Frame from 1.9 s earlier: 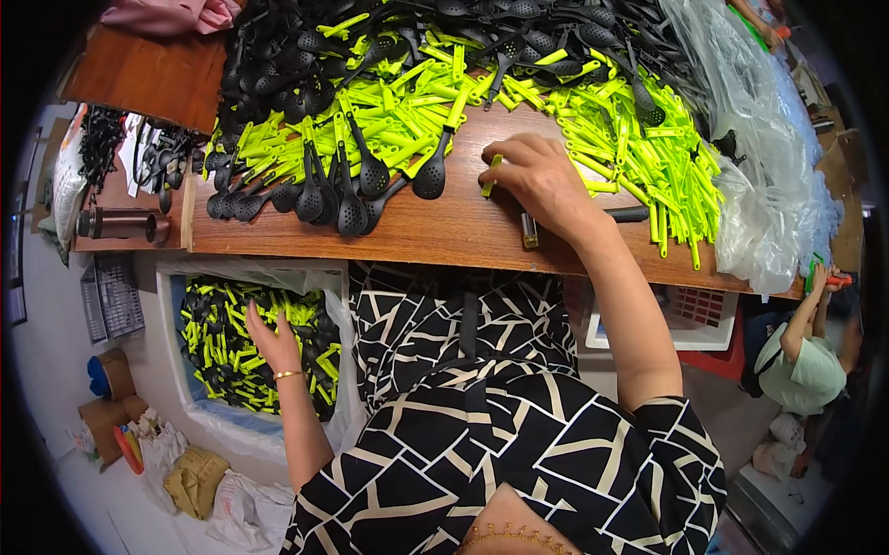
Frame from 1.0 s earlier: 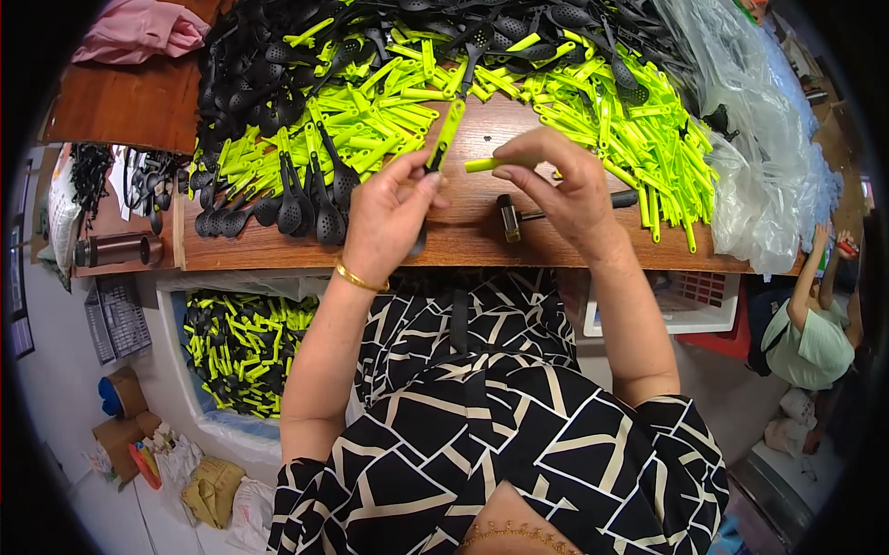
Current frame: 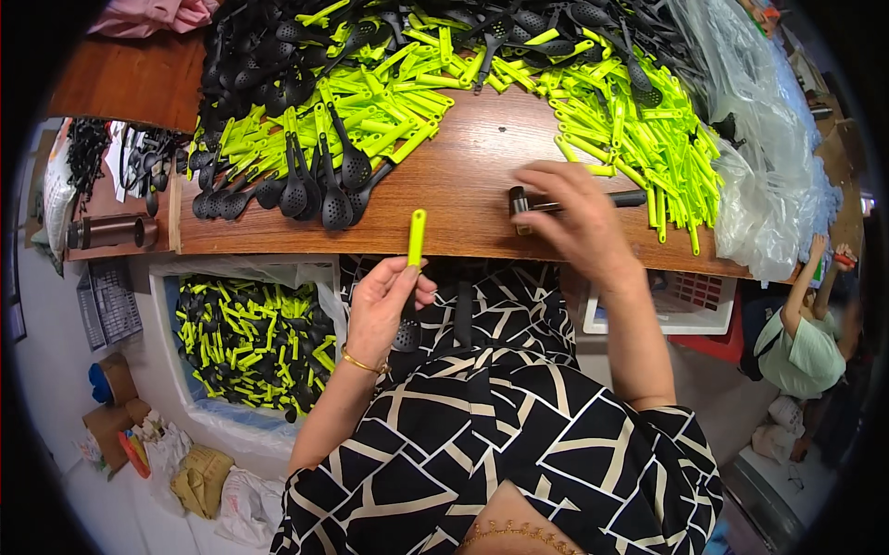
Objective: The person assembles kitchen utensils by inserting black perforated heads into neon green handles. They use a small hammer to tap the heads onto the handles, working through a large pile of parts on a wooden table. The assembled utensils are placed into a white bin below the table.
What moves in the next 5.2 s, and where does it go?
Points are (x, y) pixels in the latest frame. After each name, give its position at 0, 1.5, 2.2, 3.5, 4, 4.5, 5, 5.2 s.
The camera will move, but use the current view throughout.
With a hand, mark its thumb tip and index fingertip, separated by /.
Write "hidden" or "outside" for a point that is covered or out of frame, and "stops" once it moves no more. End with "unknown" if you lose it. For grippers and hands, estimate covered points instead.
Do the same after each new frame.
small hammer with black grip: (569, 204) (585, 206) (601, 195) stops
black perforated spoon with green handle: (411, 277) (294, 326) hidden hidden hidden hidden hidden hidden
neon green handle cover: (417, 240) (290, 304) hidden hidden hidden hidden hidden hidden
black perforated spoon head: (490, 44) (490, 44) (490, 44) (484, 180) (481, 213) (445, 259) stops
neon green handle shell: hidden (589, 174) (583, 163) (549, 162) (506, 199) (461, 197) stops
left hand: (414, 268)/(422, 261) (301, 324)/(301, 317) (421, 181)/(430, 162) (485, 189)/(494, 166) (485, 214)/(491, 191) (456, 235)/(462, 222) stops
right hand: (522, 221)/(520, 176) (597, 180)/(596, 167) (590, 172)/(596, 155) (533, 179)/(543, 161) (519, 203)/(514, 184) (527, 174)/(528, 164) (594, 127)/(593, 113) (586, 128)/(587, 115)

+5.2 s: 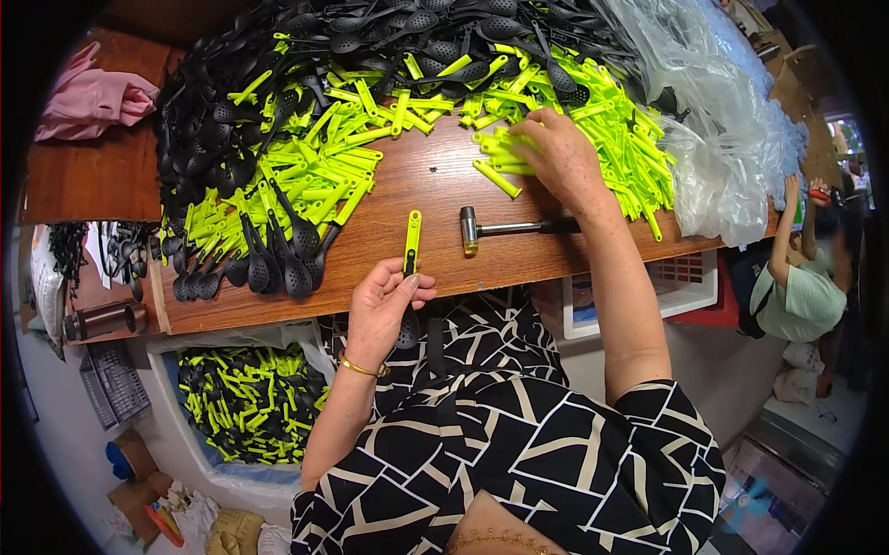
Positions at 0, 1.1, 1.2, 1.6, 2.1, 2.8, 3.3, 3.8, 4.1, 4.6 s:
small hammer with black grip: (525, 226) (525, 226) (525, 226) (525, 226) (525, 226) (525, 226) (525, 226) (512, 232) (440, 283) (433, 283)
black perforated spoon head: (408, 300) (408, 284) (407, 284) (412, 284) (422, 266) (425, 284) (400, 295) (387, 336) stops
neon green handle shell: (413, 240) (411, 216) (409, 216) (419, 216) (438, 232) (438, 242) (421, 256) (372, 283) (362, 281) (363, 280)
neon green handle cover: hidden (520, 139) (519, 139) (480, 178) (430, 247) (433, 256) (419, 258) (372, 286) (363, 284) (364, 283)
left hand: (414, 275)/(418, 264) (414, 252)/(417, 240) (414, 251)/(418, 240) (420, 253)/(423, 242) (436, 266)/(437, 246) (431, 277)/(434, 265) (409, 285)/(412, 275) (377, 308)/(395, 313) stops
right hand: (521, 146)/(519, 132) (527, 150)/(527, 137) (529, 146)/(525, 136) (492, 189)/(473, 168) (451, 245)/(439, 232) (448, 268)/(429, 251) (414, 273)/(417, 259) (537, 234)/(536, 218) (458, 273)/(436, 265) (443, 277)/(417, 267)

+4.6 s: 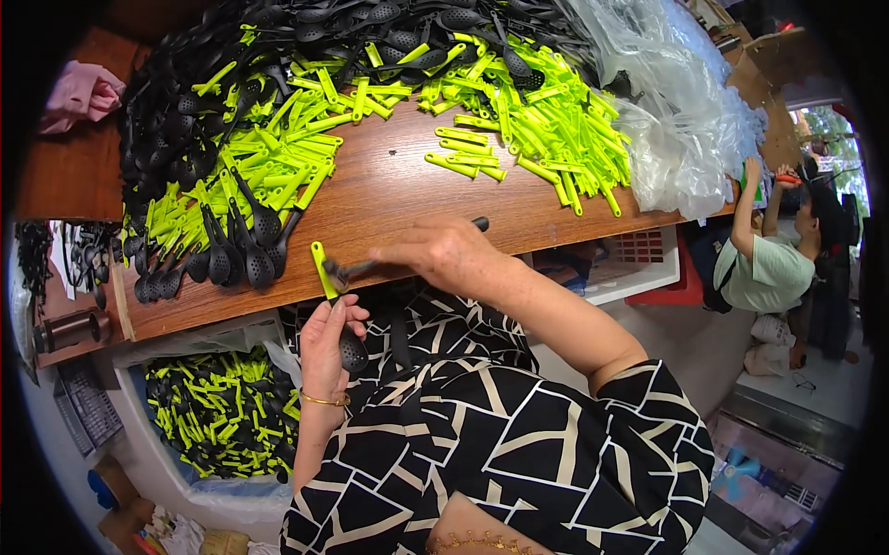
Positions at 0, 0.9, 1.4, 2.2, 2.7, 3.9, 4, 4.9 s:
small hammer with black grip: (396, 255) (413, 244) (413, 244) (352, 273) (410, 214) (423, 200) stops
black perforated spoon head: (346, 330) (336, 330) (260, 395) (361, 324) (340, 341) hidden hidden hidden
neon green handle shell: (324, 271) (364, 284) (233, 373) (360, 263) (330, 292) hidden hidden hidden
neon green handle cover: (325, 273) (362, 287) (234, 376) (359, 266) (330, 295) hidden hidden hidden
black perforated spoon with green handle: (293, 219) (293, 219) (302, 223) (313, 226) (313, 226) (323, 211) (329, 214) (347, 232)
neon green handle cover: hidden hidden hidden hidden hidden hidden (359, 115) (345, 185)
left hand: (340, 302)/(353, 299) (354, 319)/(347, 302) (244, 388)/(247, 386) (360, 306)/(364, 293) (334, 324)/(342, 309) (327, 224)/(318, 194) (331, 227)/(325, 204) (349, 232)/(349, 213)
right hand: (404, 261)/(377, 251) (360, 298)/(352, 278) (327, 202)/(310, 194) (419, 261)/(384, 252) (455, 212)/(435, 196) (363, 116)/(366, 103) (361, 114)/(365, 102) (347, 206)/(338, 153)

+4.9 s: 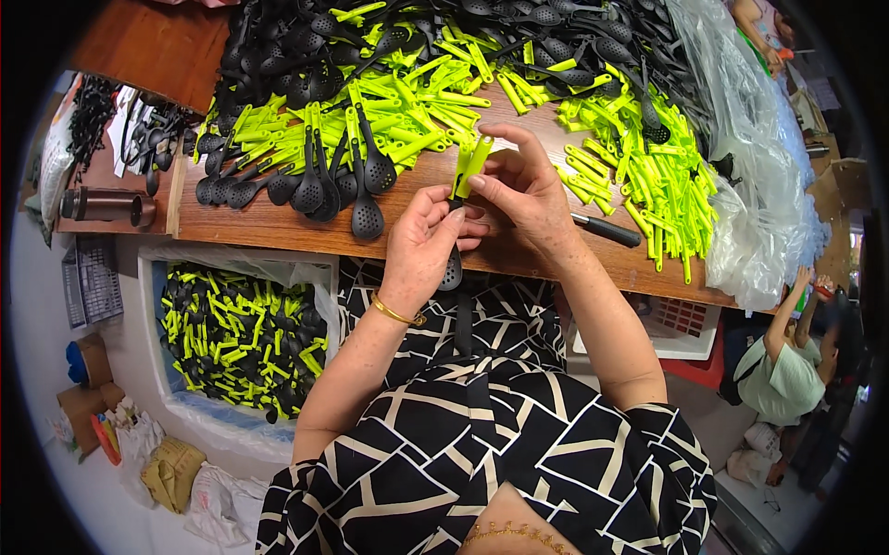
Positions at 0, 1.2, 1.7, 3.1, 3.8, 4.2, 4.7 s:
small hammer with black grip: (581, 222) (581, 222) (581, 222) (569, 217) (598, 226) stops
black perforated spoon with green handle: (457, 208) (454, 231) (445, 270) (390, 296) hidden hidden hidden
neon green handle cover: (476, 164) (465, 193) (453, 231) (396, 262) hidden hidden hidden
neon green handle shell: hidden hidden (473, 148) (473, 148) (479, 171) (502, 161) (554, 179)
left hand: (460, 209)/(462, 191) (461, 225)/(460, 212) (446, 257)/(452, 256) (392, 296)/(391, 280) (354, 192)/(342, 171) (430, 64)/(429, 47) (441, 37)/(430, 29)
right hand: (471, 185)/(479, 131) (474, 175)/(470, 156) (506, 212)/(507, 174) (564, 217)/(564, 205) (495, 173)/(496, 163) (520, 170)/(507, 158) (556, 183)/(556, 170)

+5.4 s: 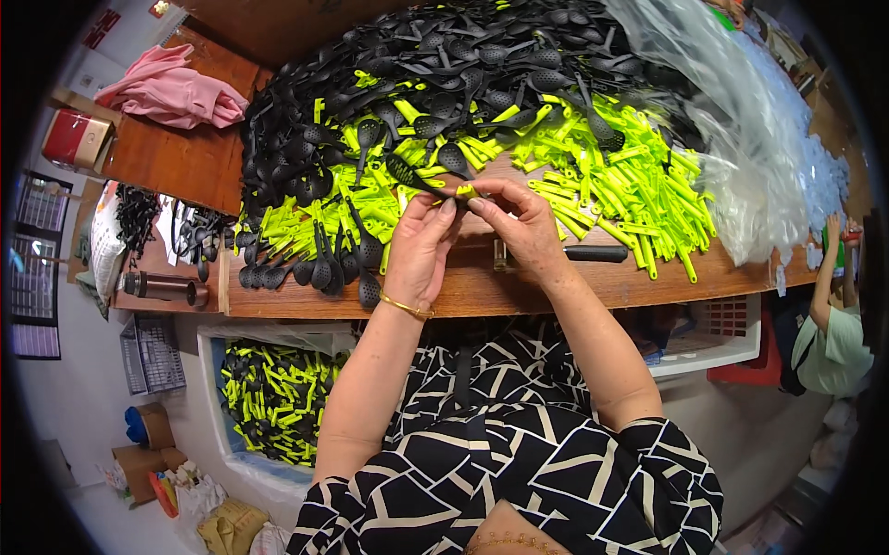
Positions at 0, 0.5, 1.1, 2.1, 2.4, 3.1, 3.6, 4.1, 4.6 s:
neon green handle shell: (467, 191) (483, 202) (495, 212) (468, 263) (458, 236) stops
black perforated spoon head: (421, 182) (432, 200) (459, 232) (441, 309) (449, 298) stops
neon green handle cover: hidden hidden hidden hidden hidden hidden (551, 101) (548, 97) (464, 205)
left hand: (446, 204)/(449, 188) (449, 227)/(449, 209) (460, 240)/(464, 224) (452, 279)/(468, 273) (457, 270)/(459, 262) (455, 262)/(455, 254) stops
right hand: (473, 206)/(466, 191) (490, 212)/(490, 195) (516, 216)/(501, 200) (481, 269)/(467, 258) (543, 169)/(538, 162) (542, 163)/(531, 143) (561, 107)/(555, 93) (551, 102)/(551, 94) (485, 214)/(466, 205)

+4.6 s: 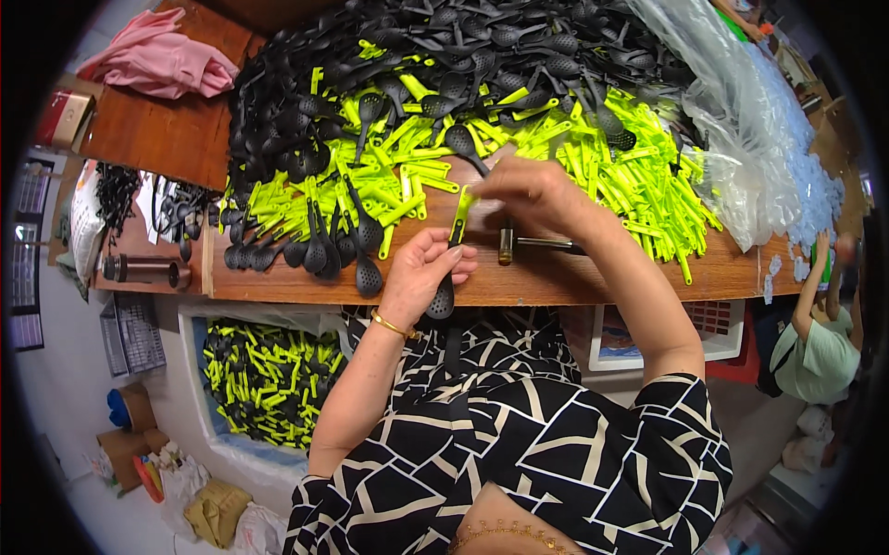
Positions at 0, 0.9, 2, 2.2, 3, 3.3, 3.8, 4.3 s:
small hammer with black grip: (556, 244) (556, 244) (511, 263) (486, 285) (487, 280) (510, 256) (566, 251) (565, 251)
neon green handle shell: (461, 215) (476, 223) (436, 277) (437, 277) (438, 277) (433, 276) (328, 331) hidden
black perforated spoon head: (446, 279) (456, 260) (437, 339) (439, 339) (437, 335) (435, 333) (335, 377) hidden
neon green handle cover: (475, 190) (469, 239) (436, 281) (437, 280) (439, 281) (433, 280) (329, 334) hidden
left hand: (457, 247)/(455, 236) (469, 258)/(467, 241) (436, 301)/(454, 316) (445, 309)/(457, 314) (440, 312)/(446, 306) (440, 307)/(450, 307) (333, 353)/(339, 347) (355, 285)/(353, 264)
right hand: (495, 201)/(478, 190) (486, 234)/(476, 223) (522, 269)/(515, 256) (504, 286)/(470, 273) (504, 283)/(470, 272) (526, 264)/(506, 247) (597, 234)/(599, 225) (590, 193)/(587, 184)

